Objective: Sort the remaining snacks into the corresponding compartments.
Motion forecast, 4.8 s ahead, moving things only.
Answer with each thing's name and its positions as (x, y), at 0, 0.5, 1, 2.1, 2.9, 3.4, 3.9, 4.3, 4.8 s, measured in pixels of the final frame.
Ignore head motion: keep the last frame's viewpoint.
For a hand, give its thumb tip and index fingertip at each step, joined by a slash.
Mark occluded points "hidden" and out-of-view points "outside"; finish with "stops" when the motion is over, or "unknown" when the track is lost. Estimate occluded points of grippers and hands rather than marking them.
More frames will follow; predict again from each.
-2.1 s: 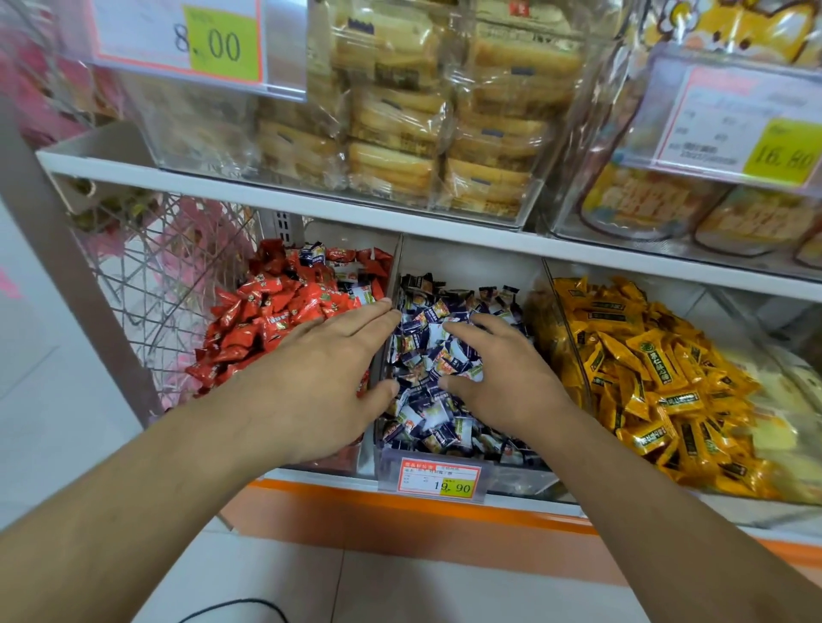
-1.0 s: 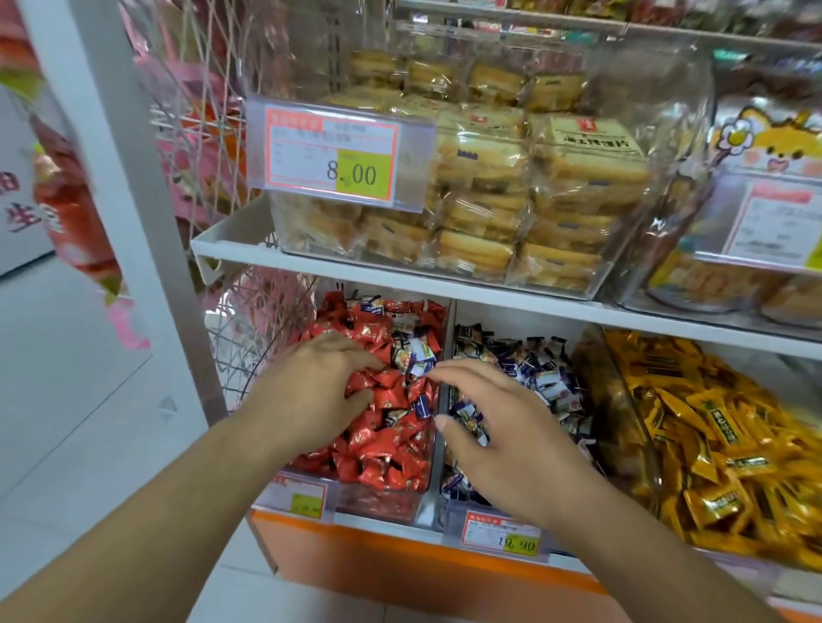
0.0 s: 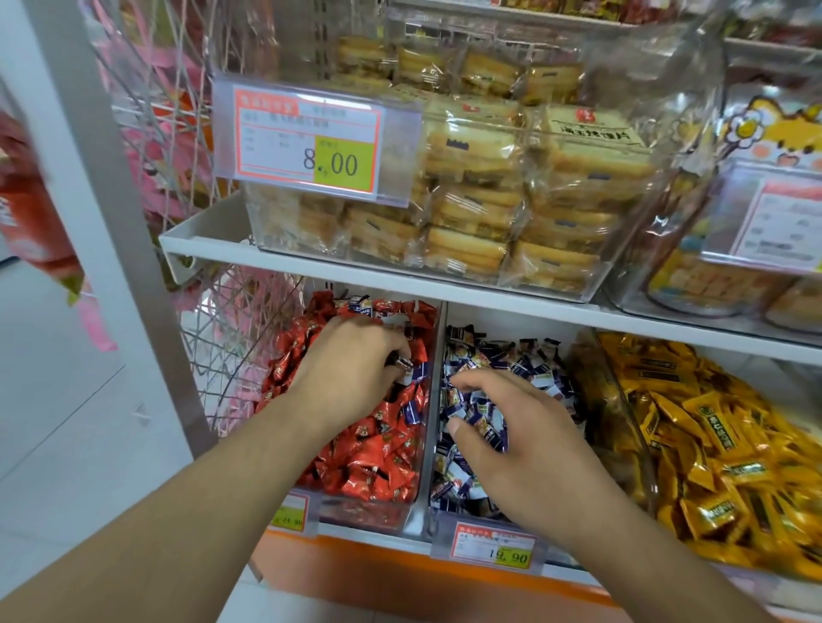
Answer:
blue and white wrapped candy: (402, 361) (417, 354) (545, 399) hidden hidden hidden hidden hidden hidden
blue and white wrapped candy: (415, 374) (415, 374) (415, 374) (405, 378) (552, 395) hidden hidden hidden hidden
blue and white wrapped candy: hidden hidden hidden hidden hidden (392, 350) (514, 399) hidden hidden
left hand: (403, 365)/(409, 346) (423, 359)/(429, 338) (407, 375)/(413, 327) (408, 384)/(410, 365) (418, 372)/(426, 335) (415, 357)/(412, 336) (469, 379)/(461, 350) (389, 389)/(394, 342) (392, 369)/(355, 395)
right hand: (451, 415)/(448, 372) (449, 394)/(447, 351) (520, 400)/(519, 367) (493, 411)/(483, 397) (517, 385)/(515, 383) (504, 400)/(494, 378) (489, 401)/(485, 403) (461, 412)/(443, 372) (440, 427)/(416, 395)

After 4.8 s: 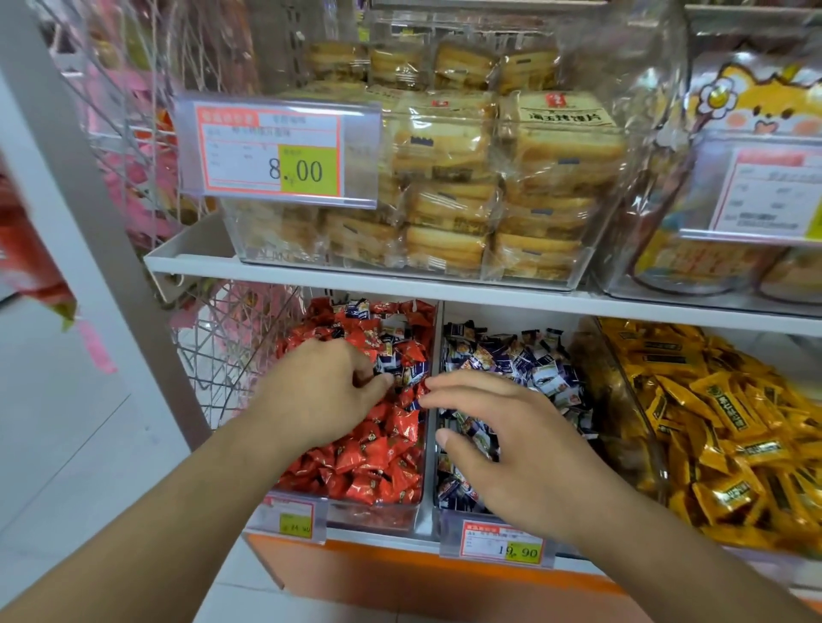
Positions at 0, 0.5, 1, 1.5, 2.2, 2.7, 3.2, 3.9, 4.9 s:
blue and white wrapped candy: hidden (384, 372) (391, 376) (476, 382) hidden hidden hidden hidden hidden
left hand: (390, 371)/(355, 399) (389, 377)/(396, 353) (384, 368)/(391, 369) (445, 371)/(450, 362) (376, 375)/(384, 351) (386, 372)/(401, 354) (402, 360)/(394, 346) (401, 346)/(398, 306) (391, 335)/(393, 305)
right hand: (439, 426)/(414, 395) (440, 425)/(415, 399) (443, 426)/(415, 398) (466, 391)/(466, 376) (435, 420)/(412, 372) (434, 423)/(414, 380) (437, 418)/(422, 362) (445, 414)/(434, 350) (424, 421)/(412, 369)

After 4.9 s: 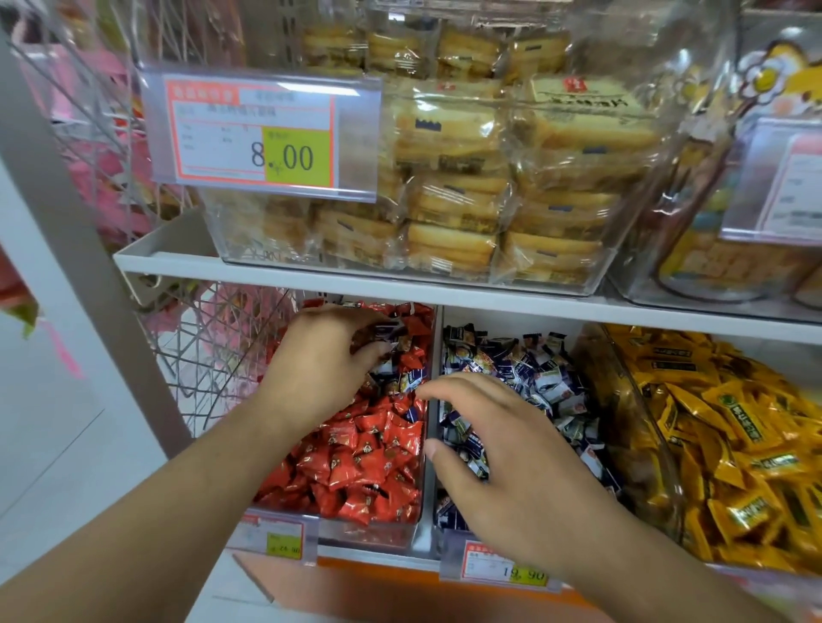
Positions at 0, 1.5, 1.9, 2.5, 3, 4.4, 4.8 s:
blue and white wrapped candy: hidden hidden hidden hidden (374, 335) (470, 387) (483, 394)
left hand: (388, 340)/(391, 308) (433, 381)/(433, 368) (384, 396)/(377, 348) (377, 332)/(375, 308) (381, 335)/(386, 313) (465, 394)/(458, 365) (479, 408)/(472, 380)
right hand: (424, 435)/(411, 377) (509, 399)/(500, 381) (433, 450)/(405, 403) (431, 446)/(406, 408) (429, 448)/(405, 408) (524, 401)/(520, 342) (516, 407)/(514, 401)

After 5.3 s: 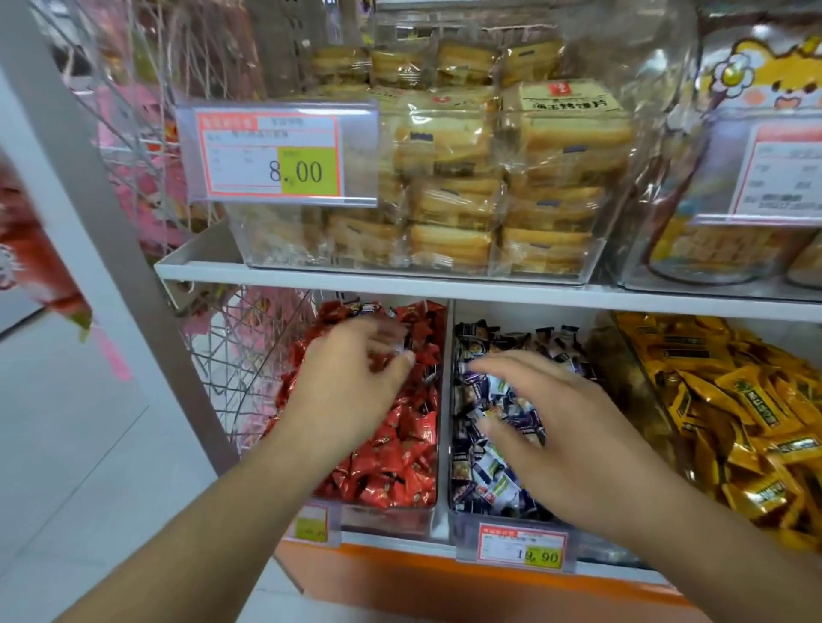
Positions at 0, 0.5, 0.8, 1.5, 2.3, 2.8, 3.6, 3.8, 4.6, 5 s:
blue and white wrapped candy: hidden (379, 317) (374, 317) (464, 395) hidden hidden hidden hidden hidden hidden
blue and white wrapped candy: hidden hidden hidden hidden (384, 329) (442, 362) hidden hidden hidden hidden
blue and white wrapped candy: hidden hidden hidden hidden hidden hidden hidden (397, 346) (400, 340) (477, 360)
left hand: (412, 352)/(410, 337) (394, 322)/(376, 321) (384, 313)/(380, 311) (472, 399)/(470, 389) (397, 324)/(399, 320) (441, 361)/(448, 350) (400, 335)/(400, 311) (396, 345)/(398, 312) (400, 348)/(393, 333) (481, 372)/(468, 359)
right hand: (478, 415)/(464, 357) (446, 422)/(428, 379) (448, 424)/(429, 381) (469, 412)/(465, 382) (501, 406)/(492, 379) (490, 404)/(485, 340) (526, 397)/(513, 363) (516, 403)/(503, 377) (510, 411)/(499, 398) (492, 396)/(488, 328)

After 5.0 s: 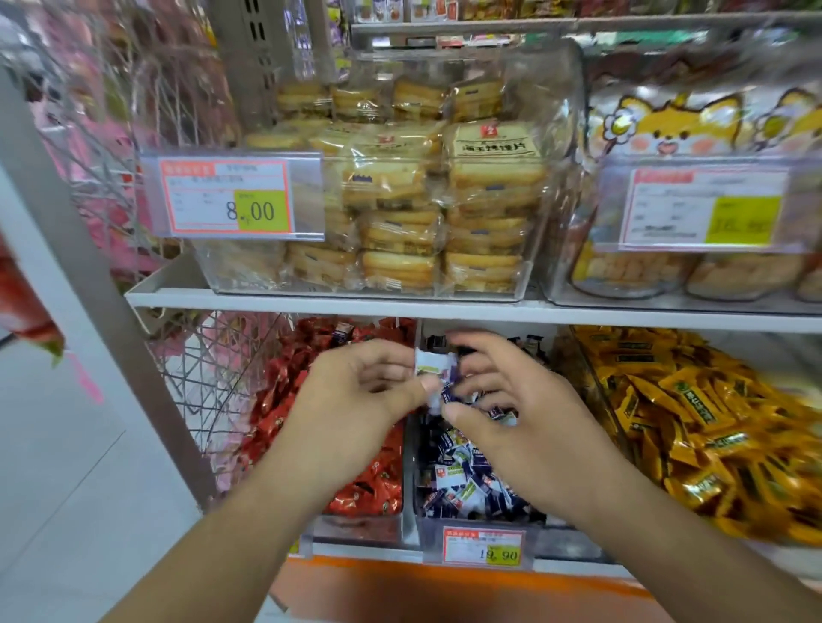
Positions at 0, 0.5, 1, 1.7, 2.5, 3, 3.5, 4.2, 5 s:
blue and white wrapped candy: hidden hidden hidden (376, 365) (408, 376) (499, 393) hidden hidden hidden
left hand: (437, 383)/(427, 372) (396, 357)/(395, 347) (401, 358)/(390, 345) (386, 374)/(390, 342) (407, 391)/(414, 361) (482, 407)/(473, 383) (383, 376)/(378, 347) (346, 380)/(349, 386) (367, 404)/(378, 379)
right hand: (448, 405)/(443, 342) (493, 408)/(481, 361) (479, 417)/(460, 385) (472, 423)/(456, 395) (455, 411)/(442, 347) (503, 401)/(516, 405) (467, 412)/(449, 368) (416, 441)/(383, 415) (421, 446)/(385, 414)

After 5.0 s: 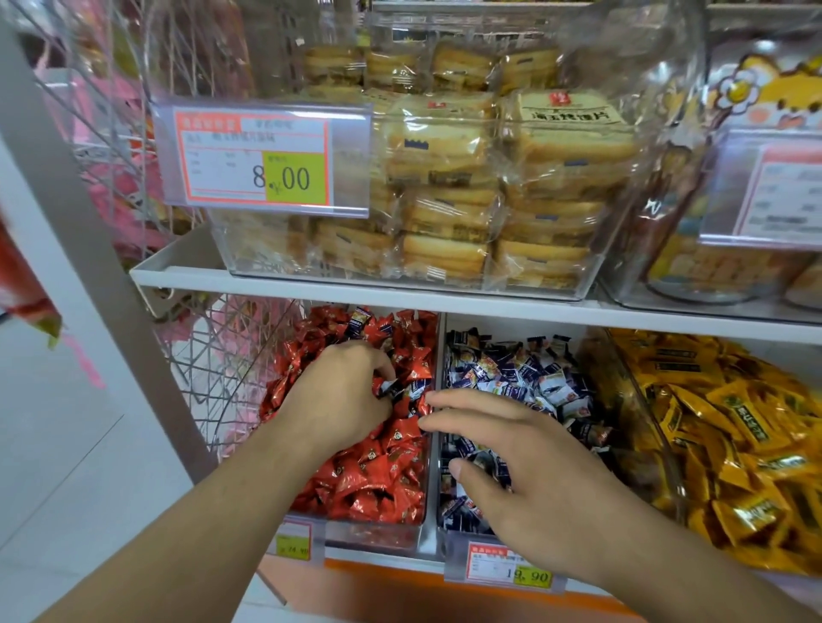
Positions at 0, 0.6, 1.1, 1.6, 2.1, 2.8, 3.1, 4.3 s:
blue and white wrapped candy: (392, 389) (392, 389) (392, 381) (409, 362) (510, 385) hidden hidden hidden
blue and white wrapped candy: hidden hidden hidden hidden hidden (413, 391) (413, 394) (512, 418)
left hand: (384, 401)/(397, 375) (392, 392)/(396, 368) (380, 371)/(390, 361) (391, 353)/(397, 345) (391, 359)/(391, 351) (410, 399)/(413, 367) (406, 408)/(413, 383) (394, 391)/(394, 362)
right hand: (450, 454)/(411, 417) (454, 456)/(410, 417) (452, 455)/(409, 416) (454, 419)/(451, 348) (506, 396)/(501, 371) (454, 426)/(438, 389) (452, 428)/(438, 393) (474, 411)/(462, 395)

